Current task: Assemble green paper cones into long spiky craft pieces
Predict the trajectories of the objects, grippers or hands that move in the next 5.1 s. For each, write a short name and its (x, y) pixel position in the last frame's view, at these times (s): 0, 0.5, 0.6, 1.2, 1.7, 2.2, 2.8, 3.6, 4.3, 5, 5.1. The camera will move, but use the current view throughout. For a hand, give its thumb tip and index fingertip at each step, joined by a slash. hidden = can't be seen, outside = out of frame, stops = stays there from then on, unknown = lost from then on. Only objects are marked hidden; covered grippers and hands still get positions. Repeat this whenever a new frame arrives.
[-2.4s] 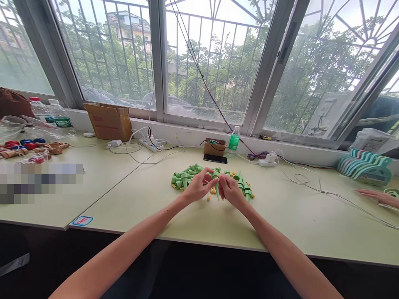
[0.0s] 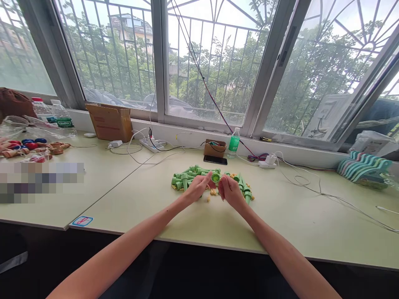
green paper cone: (216, 178) (216, 179) (217, 179) (218, 181) (218, 180) (218, 178) (218, 180) (217, 178) (217, 183) stops
left hand: (213, 172)/(215, 190) (214, 175)/(216, 189) (214, 174)/(216, 190) (215, 179)/(213, 190) (218, 184)/(218, 184) (219, 188)/(218, 181) (219, 189)/(219, 183) (217, 179)/(215, 175) (217, 181)/(215, 176) (219, 187)/(217, 182) (219, 186)/(217, 179)
right hand: (223, 177)/(222, 189) (223, 177)/(223, 189) (223, 177)/(223, 189) (223, 176)/(225, 188) (223, 175)/(224, 190) (222, 175)/(225, 192) (222, 177)/(225, 196) (225, 174)/(223, 186) (221, 177)/(222, 189) (220, 177)/(223, 200) (221, 177)/(223, 198)

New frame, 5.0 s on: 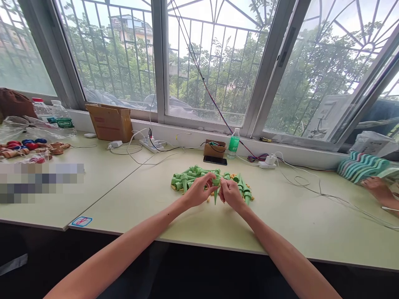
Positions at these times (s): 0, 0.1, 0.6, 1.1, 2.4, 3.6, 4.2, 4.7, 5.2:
green paper cone: (216, 186) (216, 185) (215, 178) (214, 183) (213, 181) (212, 176) (212, 174) (213, 178) (215, 180)
left hand: (219, 187)/(216, 182) (218, 186)/(217, 180) (210, 171)/(211, 187) (213, 174)/(212, 194) (212, 176)/(209, 184) (214, 179)/(208, 186) (216, 183)/(214, 183) (216, 186)/(211, 186) (216, 186)/(215, 186)
right hand: (220, 178)/(223, 200) (221, 177)/(223, 198) (223, 176)/(221, 189) (219, 179)/(220, 190) (217, 179)/(217, 187) (217, 179)/(219, 188) (217, 178)/(220, 188) (217, 177)/(219, 192) (219, 177)/(220, 196)

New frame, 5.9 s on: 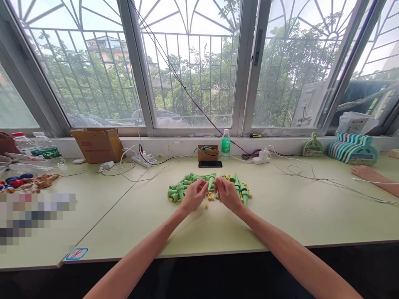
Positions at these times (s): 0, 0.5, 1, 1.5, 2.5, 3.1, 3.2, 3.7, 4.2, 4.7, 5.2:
green paper cone: (211, 182) (212, 187) (213, 190) (213, 190) (211, 188) (208, 187) (208, 187) (207, 189) (208, 187) (209, 184) (211, 185)
left hand: (210, 184)/(208, 190) (210, 184)/(208, 196) (213, 187)/(205, 195) (215, 193)/(209, 195) (214, 192)/(215, 189) (209, 188)/(208, 182) (207, 181)/(206, 181) (209, 181)/(209, 194) (211, 184)/(206, 193) (210, 186)/(203, 193) (212, 189)/(211, 192)
right hand: (217, 179)/(217, 192) (215, 181)/(217, 192) (215, 181)/(218, 192) (217, 180)/(219, 193) (214, 181)/(219, 202) (213, 182)/(215, 195) (213, 182)/(215, 195) (213, 184)/(215, 196) (212, 185)/(216, 195) (212, 184)/(216, 199) (213, 182)/(218, 205)

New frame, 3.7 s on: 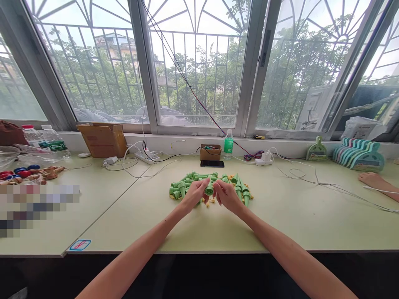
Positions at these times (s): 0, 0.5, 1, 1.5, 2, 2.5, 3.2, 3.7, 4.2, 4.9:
left hand: (211, 180)/(211, 193) (213, 184)/(208, 192) (212, 185)/(205, 192) (214, 188)/(212, 191) (214, 189)/(213, 191) (217, 190)/(212, 195) (215, 188)/(213, 195) stops
right hand: (215, 183)/(216, 195) (214, 184)/(218, 194) (214, 184)/(218, 198) (215, 182)/(219, 204) (215, 181)/(219, 203) (214, 182)/(221, 200) (215, 184)/(220, 198) (216, 182)/(221, 197) (210, 189)/(216, 196) (209, 191)/(216, 199)

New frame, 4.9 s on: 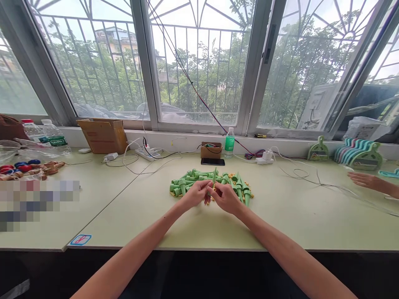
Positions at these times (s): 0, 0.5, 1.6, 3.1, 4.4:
green paper cone: (213, 180) (213, 180) (204, 192) (207, 202) (207, 202)
left hand: (215, 184)/(212, 193) (214, 181)/(211, 191) (207, 179)/(200, 189) (210, 186)/(203, 196) (211, 181)/(208, 190)
right hand: (209, 189)/(216, 197) (208, 188)/(215, 196) (207, 197)/(210, 197) (215, 192)/(215, 194) (212, 184)/(212, 186)

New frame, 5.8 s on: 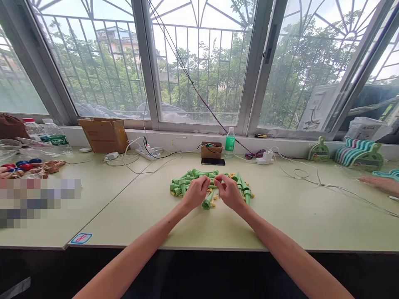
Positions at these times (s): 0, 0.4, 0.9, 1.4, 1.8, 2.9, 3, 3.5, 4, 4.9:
left hand: (209, 180)/(205, 189) (211, 181)/(208, 187) (213, 193)/(211, 198) (214, 196)/(211, 201) (214, 198)/(215, 199) (209, 189)/(212, 191) (208, 188)/(212, 191) (206, 184)/(208, 186) stops

